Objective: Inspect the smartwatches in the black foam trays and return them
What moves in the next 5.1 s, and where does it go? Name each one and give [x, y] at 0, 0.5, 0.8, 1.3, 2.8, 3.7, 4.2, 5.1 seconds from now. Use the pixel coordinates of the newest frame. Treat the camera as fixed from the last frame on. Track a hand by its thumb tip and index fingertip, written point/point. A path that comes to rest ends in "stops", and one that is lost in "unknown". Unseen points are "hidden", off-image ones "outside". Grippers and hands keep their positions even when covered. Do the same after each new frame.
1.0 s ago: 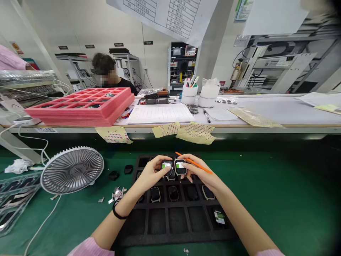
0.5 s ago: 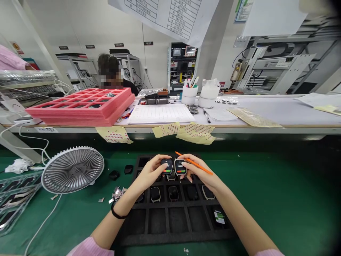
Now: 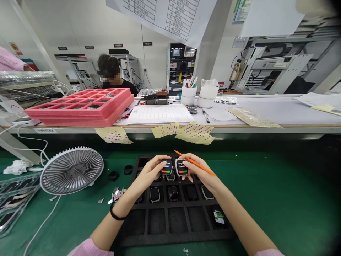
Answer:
left hand: [167, 161]/[171, 159] [172, 167]/[171, 159] [173, 170]/[171, 159] [169, 164]/[170, 159] stops
right hand: [182, 162]/[179, 161] [182, 164]/[178, 160] [181, 169]/[178, 160] [181, 168]/[177, 161] [180, 168]/[178, 162] [179, 173]/[176, 161] [181, 161]/[181, 162] [179, 175]/[176, 162]

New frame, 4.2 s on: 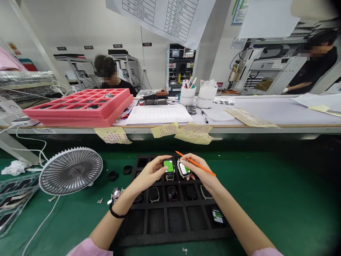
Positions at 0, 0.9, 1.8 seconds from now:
right hand: [180, 161]/[180, 162] [178, 175]/[175, 162] [179, 172]/[179, 161]

